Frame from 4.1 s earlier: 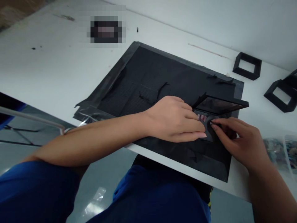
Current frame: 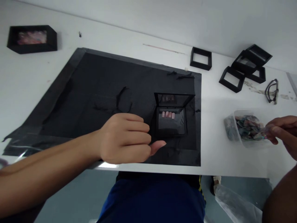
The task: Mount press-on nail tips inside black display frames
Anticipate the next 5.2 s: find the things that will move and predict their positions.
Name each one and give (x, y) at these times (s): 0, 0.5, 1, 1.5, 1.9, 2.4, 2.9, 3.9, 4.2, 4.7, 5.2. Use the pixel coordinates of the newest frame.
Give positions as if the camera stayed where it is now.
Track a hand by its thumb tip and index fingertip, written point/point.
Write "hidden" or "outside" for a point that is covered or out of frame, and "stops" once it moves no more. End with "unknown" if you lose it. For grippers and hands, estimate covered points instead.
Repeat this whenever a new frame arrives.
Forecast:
silvery glitter nail tip: hidden (269, 131) (242, 147) (179, 123) (180, 117) (179, 116) (178, 114) (177, 116) (178, 118) (175, 118) (175, 118)
left hand: (156, 141)/(128, 153) (159, 141)/(128, 152) (160, 134)/(134, 141) (159, 132)/(136, 137) (160, 133)/(136, 136) (160, 133)/(140, 134) (162, 129)/(141, 131) (161, 120)/(145, 124) (162, 123)/(146, 126) (161, 125)/(144, 128) (161, 127)/(142, 130)

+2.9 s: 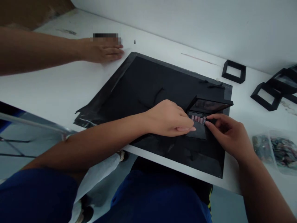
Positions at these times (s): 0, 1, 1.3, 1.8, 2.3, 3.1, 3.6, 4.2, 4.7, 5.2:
pink nail tip with gem: hidden hidden hidden hidden hidden hidden outside (229, 125) (206, 134) hidden
left hand: (194, 130)/(174, 128) (192, 122)/(177, 122) (193, 125)/(178, 124) (193, 127)/(176, 126) (191, 128)/(175, 127) (191, 127)/(175, 126) (193, 129)/(176, 129) (194, 132)/(177, 132) (204, 141)/(195, 132) (202, 137)/(193, 132)
right hand: (207, 124)/(207, 120) (205, 128)/(204, 125) (205, 127)/(205, 122) (205, 125)/(201, 124) (278, 142)/(280, 138) (262, 144)/(265, 145) outside (235, 132)/(227, 136) (208, 137)/(208, 142) (208, 132)/(211, 133)

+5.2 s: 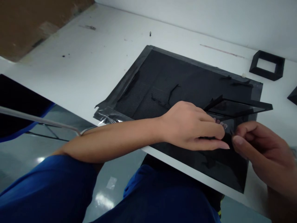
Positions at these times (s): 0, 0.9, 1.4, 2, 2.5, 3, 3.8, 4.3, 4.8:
pink nail tip with gem: hidden hidden (219, 136) (213, 133) hidden hidden (212, 135) stops
left hand: (228, 147)/(214, 137) (228, 154)/(204, 140) (216, 146)/(210, 140) (209, 141)/(208, 138) (208, 135)/(207, 129) (209, 132)/(211, 122) (205, 129)/(209, 131) (209, 130)/(214, 121) (213, 132)/(209, 124)
right hand: (232, 139)/(235, 140) (221, 138)/(215, 136) (217, 141)/(216, 140) (217, 142)/(218, 141) (216, 139)/(213, 132) (220, 137)/(218, 124) (223, 136)/(222, 127) (220, 134)/(218, 123) (224, 131)/(224, 120)

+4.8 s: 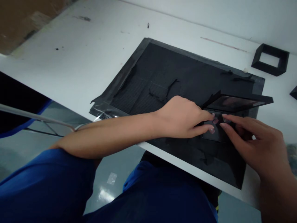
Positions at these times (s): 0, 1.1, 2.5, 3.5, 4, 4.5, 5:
silvery glitter nail tip: (224, 123) (224, 123) (224, 123) (229, 117) (228, 115) hidden hidden
pale pink nail tip: (220, 121) (220, 121) hidden (226, 118) (224, 115) (221, 116) (223, 116)
left hand: (212, 128)/(209, 120) (217, 127)/(212, 119) (219, 131)/(222, 120) (220, 129)/(212, 124) (214, 121)/(215, 113) (213, 122)/(211, 116) (213, 121)/(212, 115)
right hand: (224, 127)/(224, 117) (217, 127)/(218, 122) (262, 141)/(256, 148) (232, 118)/(235, 112) (231, 122)/(234, 113) (224, 123)/(224, 114) (226, 121)/(218, 114)

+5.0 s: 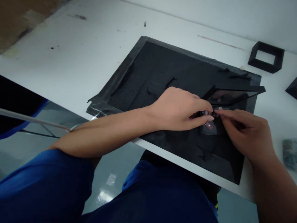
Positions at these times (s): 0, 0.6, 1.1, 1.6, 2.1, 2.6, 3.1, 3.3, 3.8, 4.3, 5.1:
left hand: (211, 118)/(210, 112) (211, 113)/(209, 108) (212, 116)/(209, 112) (212, 117)/(209, 113) (209, 118)/(209, 114) (211, 118)/(209, 112) (210, 116)/(210, 111) (209, 116)/(208, 112) (210, 133)/(213, 127) (207, 125)/(208, 128) (207, 124)/(209, 128)
right hand: (223, 118)/(215, 112) (227, 121)/(228, 114) (220, 120)/(225, 114) (221, 118)/(222, 106) (220, 120)/(221, 109) (227, 120)/(227, 107) (224, 121)/(227, 106) (219, 120)/(223, 106) (225, 116)/(229, 107) (226, 115)/(228, 108) (225, 114)/(222, 109)

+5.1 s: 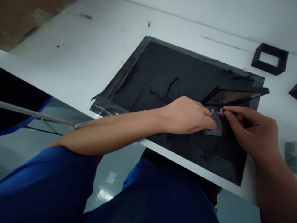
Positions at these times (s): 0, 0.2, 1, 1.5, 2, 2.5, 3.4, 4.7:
left hand: (209, 124)/(211, 129) (209, 126)/(210, 129) (209, 125)/(211, 128) (208, 125)/(212, 129) (208, 126)/(212, 129) (208, 130)/(213, 129) (207, 122)/(212, 124) (211, 115)/(215, 110)
right hand: (227, 114)/(224, 110) (224, 114)/(225, 106) (222, 114)/(219, 108) (228, 116)/(220, 113) (223, 116)/(220, 107) (222, 117)/(216, 111) (228, 113)/(226, 107) (228, 113)/(224, 106)

